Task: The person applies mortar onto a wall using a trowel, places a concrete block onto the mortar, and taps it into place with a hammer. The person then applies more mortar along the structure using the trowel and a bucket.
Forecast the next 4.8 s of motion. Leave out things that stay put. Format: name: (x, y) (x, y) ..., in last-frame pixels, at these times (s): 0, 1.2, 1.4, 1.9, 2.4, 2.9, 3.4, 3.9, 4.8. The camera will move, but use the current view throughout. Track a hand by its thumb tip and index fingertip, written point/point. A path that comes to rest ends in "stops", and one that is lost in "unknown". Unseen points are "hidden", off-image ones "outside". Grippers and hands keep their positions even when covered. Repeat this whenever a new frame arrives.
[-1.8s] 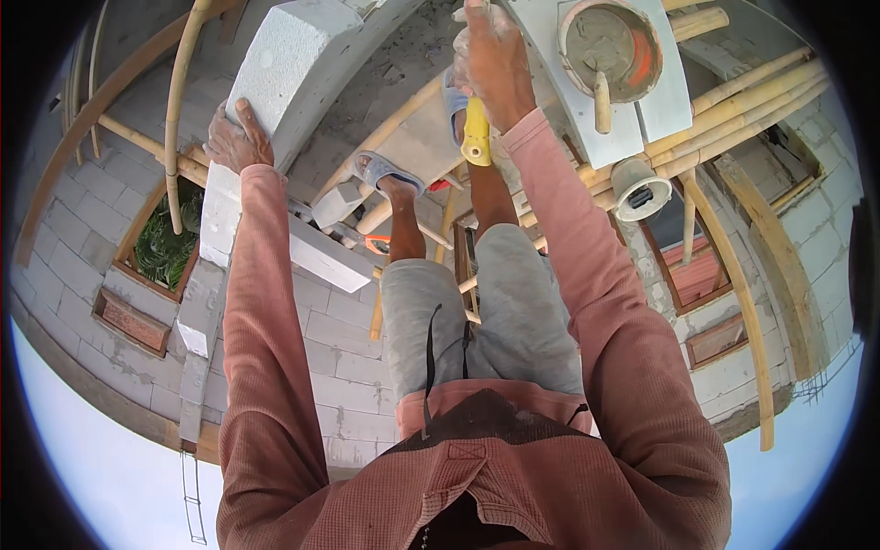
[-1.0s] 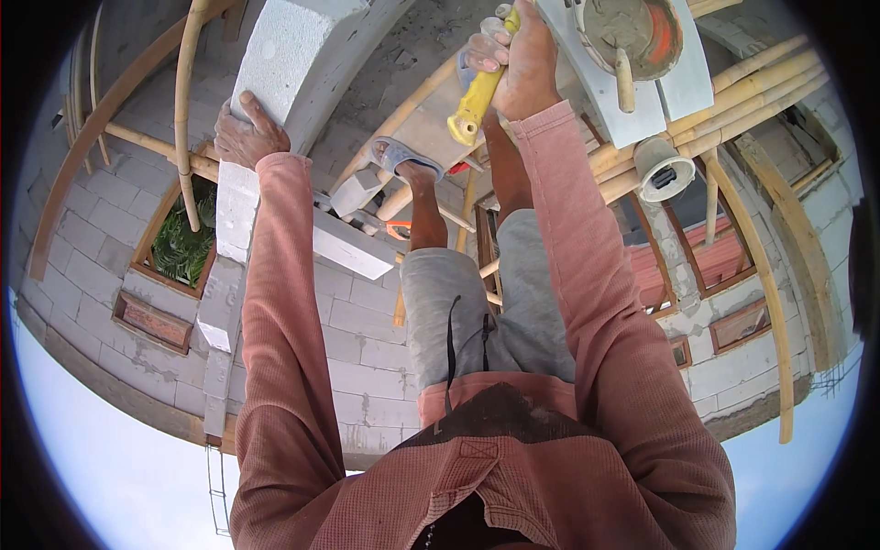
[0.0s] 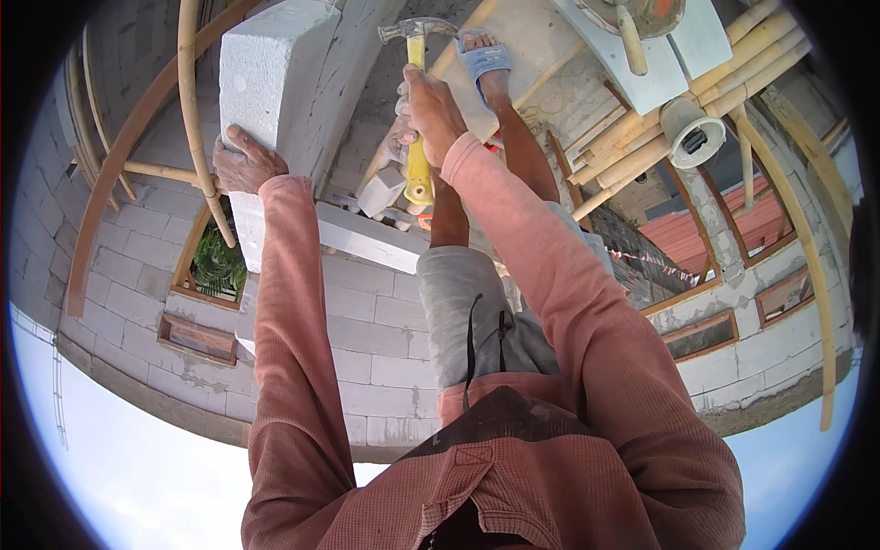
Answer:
yellow-handled claw hammer: (417, 94) (491, 45) (522, 88) (534, 57) (536, 35) (529, 44) (515, 63) (354, 226) (249, 188)
left hand: (231, 126)/(227, 135) (240, 121)/(227, 131) (241, 128)/(225, 135) (238, 129)/(223, 136) (239, 129)/(222, 136) (237, 133)/(223, 140) (243, 121)/(226, 121) (312, 240)/(311, 233) (468, 245)/(478, 229)
right hand: (407, 62)/(402, 86) (476, 35)/(485, 61) (522, 90)/(542, 90) (525, 66)/(541, 78) (532, 51)/(549, 58) (531, 65)/(544, 70) (535, 74)/(548, 87) (422, 217)/(431, 198) (275, 230)/(277, 203)

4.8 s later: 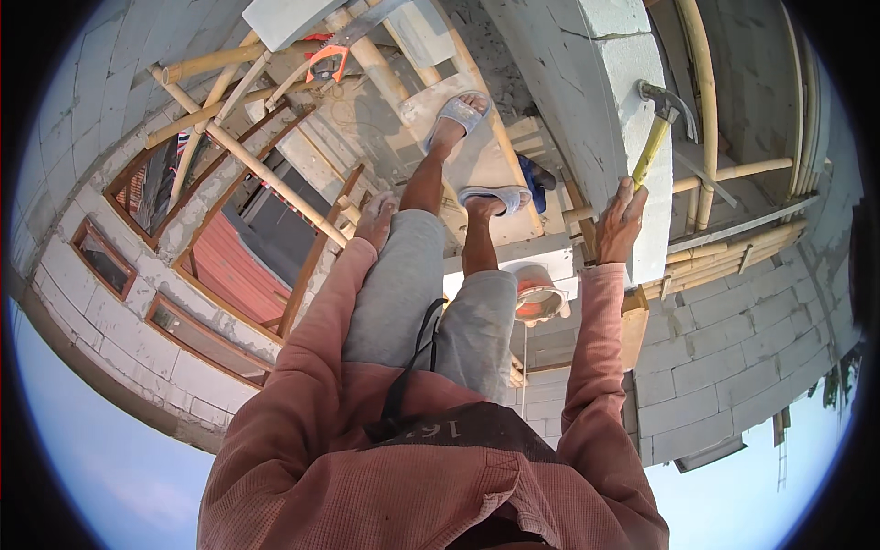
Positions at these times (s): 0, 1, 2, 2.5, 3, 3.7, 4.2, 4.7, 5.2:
yellow-handled claw hammer: (649, 148) (543, 236) (489, 220) (498, 219) stops
orange mortar bucket: (538, 300) (538, 300) (538, 300) (542, 302) (531, 298) (535, 251) (509, 161) (513, 117) (486, 118)
wooden-handled trowel: (524, 308) (524, 308) (524, 308) (517, 294) (522, 322) (545, 282) (530, 230) (612, 147) (644, 112)
left hand: (390, 201)/(387, 193) (423, 286)/(393, 227) (428, 265)/(439, 211) (542, 284)/(541, 265) (529, 284)/(527, 264) (497, 249)/(497, 217) (440, 185)/(433, 169) (444, 147)/(436, 129) (419, 151)/(412, 137)
right hand: (626, 182)/(625, 189) (543, 252)/(530, 264) (476, 227)/(477, 229) (512, 285)/(503, 290) (508, 321)/(504, 325) (530, 282)/(537, 276) (514, 262)/(513, 247) (580, 204)/(586, 187) (603, 135)/(629, 135)

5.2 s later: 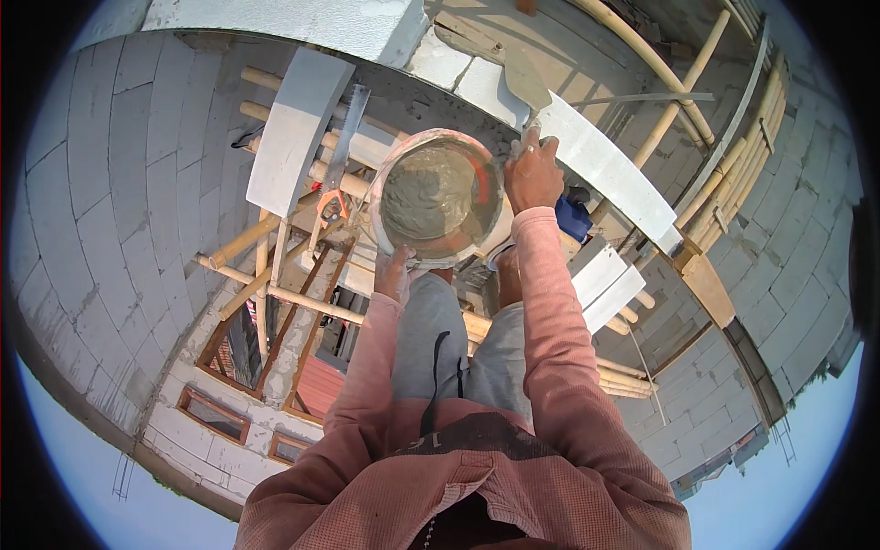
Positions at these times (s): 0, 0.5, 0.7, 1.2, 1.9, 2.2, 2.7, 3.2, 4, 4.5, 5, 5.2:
orange mortar bucket: (436, 197) (437, 198) (449, 207) (456, 192) (430, 196) (428, 207) (423, 214) (422, 213) (429, 216) (461, 222) (479, 210) (460, 211)
wooden-handled trowel: (531, 107) (512, 234) (481, 224) (524, 209) (614, 188) (620, 196) (564, 152) (592, 187) (608, 230) (492, 251) (620, 219) (649, 224)
left hand: (407, 246)/(401, 238) (411, 243)/(400, 231) (418, 249)/(404, 220) (419, 236)/(415, 229) (399, 237)/(395, 227) (397, 249)/(391, 238) (395, 255)/(385, 241) (394, 255)/(386, 243) (401, 256)/(387, 236) (435, 255)/(426, 217) (449, 246)/(443, 229) (431, 246)/(424, 235)
right hand: (515, 151)/(537, 132) (517, 269)/(525, 253) (484, 250)/(493, 241) (527, 259)/(526, 256) (600, 231)/(617, 214) (605, 232)/(621, 223) (580, 216)/(589, 184) (584, 233)/(600, 219) (592, 270)/(604, 261) (507, 276)/(511, 271) (614, 258)/(623, 250) (633, 257)/(647, 251)

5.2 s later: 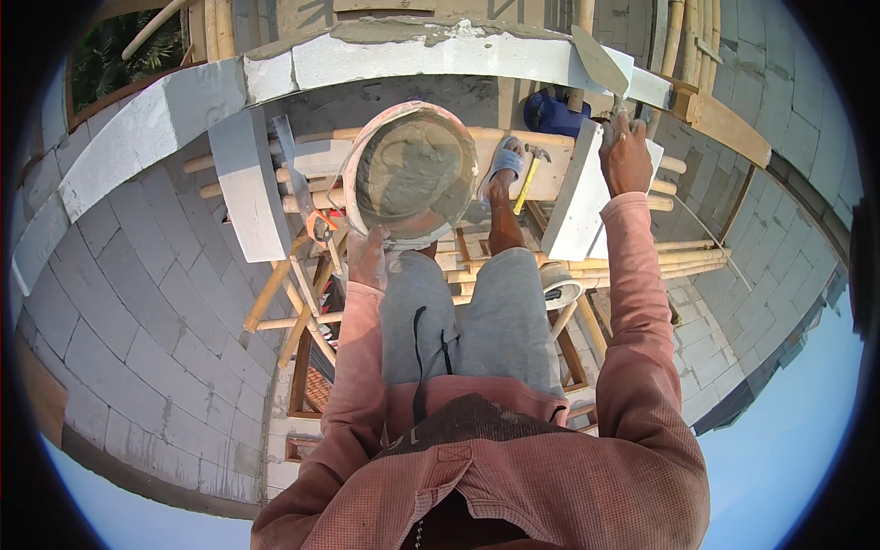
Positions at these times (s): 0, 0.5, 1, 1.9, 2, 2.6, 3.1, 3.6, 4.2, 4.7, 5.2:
orange mortar bucket: (411, 173) (395, 183) (391, 177) (414, 219) (414, 218) (416, 196) (416, 174) (399, 173) (417, 198) (454, 183) (465, 179)
wooden-handled trowel: (612, 85) (471, 168) (443, 167) (357, 63) (364, 64) (459, 96) (474, 157) (450, 51) (566, 80) (590, 96) (519, 153)
left hand: (380, 227)/(374, 219) (377, 237)/(352, 215) (392, 230)/(388, 224) (426, 270)/(418, 264) (428, 269)/(420, 263) (422, 249)/(410, 239) (415, 235)/(399, 220) (403, 231)/(394, 223) (420, 258)/(419, 254) (444, 239)/(440, 236) (457, 233)/(436, 221)
right hand: (604, 130)/(620, 115) (501, 209)/(508, 191) (485, 177)/(488, 195) (392, 85)/(402, 66) (400, 84)/(408, 64) (503, 144)/(496, 118) (503, 182)/(506, 187) (489, 76)/(499, 54) (588, 111)/(589, 93) (607, 128)/(608, 111) (542, 177)/(546, 164)

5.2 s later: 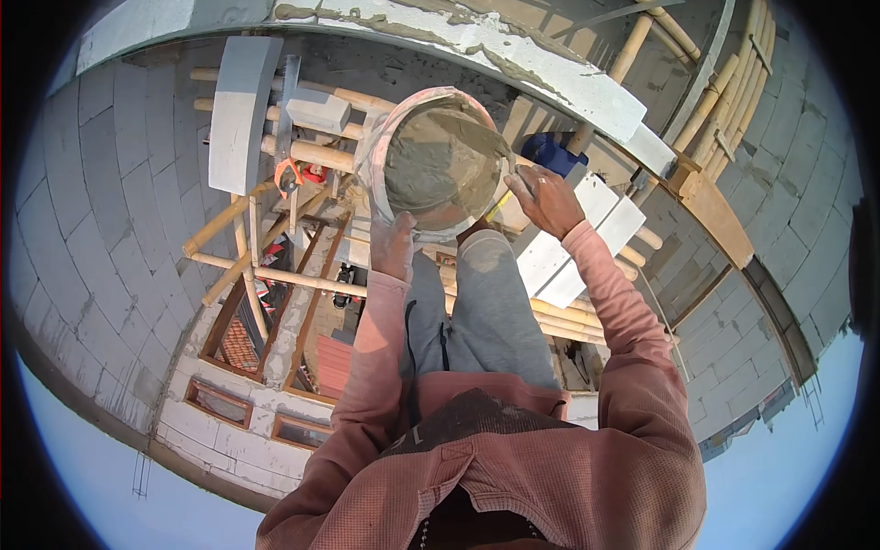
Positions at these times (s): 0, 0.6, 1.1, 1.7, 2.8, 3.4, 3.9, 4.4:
orange mortar bucket: (435, 164) (451, 149) (443, 162) (411, 178) (380, 180) (458, 168) (462, 178) (426, 179)
wooden-handled trowel: (498, 155) (617, 147) (622, 163) (482, 80) (493, 219) (543, 207) (638, 121) (630, 115)
left hand: (407, 213)/(392, 196) (415, 198)/(408, 189) (410, 210)/(405, 202) (377, 233)/(374, 227) (348, 231)/(345, 224) (413, 220)/(410, 207) (420, 228)/(417, 213) (390, 231)/(388, 226)
right hand: (512, 185)/(521, 176) (619, 181)/(626, 170) (626, 188)/(634, 176) (490, 115)/(479, 126) (493, 247)/(503, 232) (568, 236)/(557, 252) (640, 158)/(650, 145) (633, 156)/(641, 144)

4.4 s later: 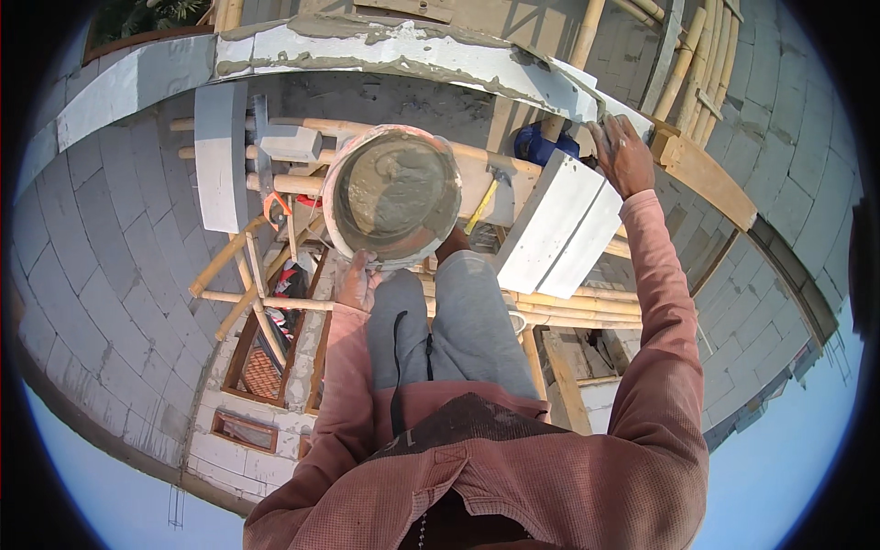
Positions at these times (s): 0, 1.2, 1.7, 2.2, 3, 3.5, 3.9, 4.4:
orange mortar bucket: (392, 195) (312, 164) (270, 228) (280, 245) (286, 230) (330, 204) (454, 211) (478, 212)
wooden-handled trowel: (588, 94) (393, 154) (238, 84) (262, 116) (317, 253) (358, 221) (485, 230) (485, 230)
left hand: (363, 251)/(362, 246) (276, 225)/(279, 217) (253, 279)/(256, 277) (263, 294)/(267, 294) (277, 287)/(282, 285) (295, 255)/(299, 252) (409, 231)/(403, 199) (459, 257)/(447, 218)
right hand: (596, 135)/(604, 121) (330, 183)/(334, 202) (168, 162)/(170, 137) (160, 182)/(175, 175) (259, 269)/(272, 279) (332, 237)/(359, 230) (425, 186)/(412, 188) (498, 232)/(492, 234)

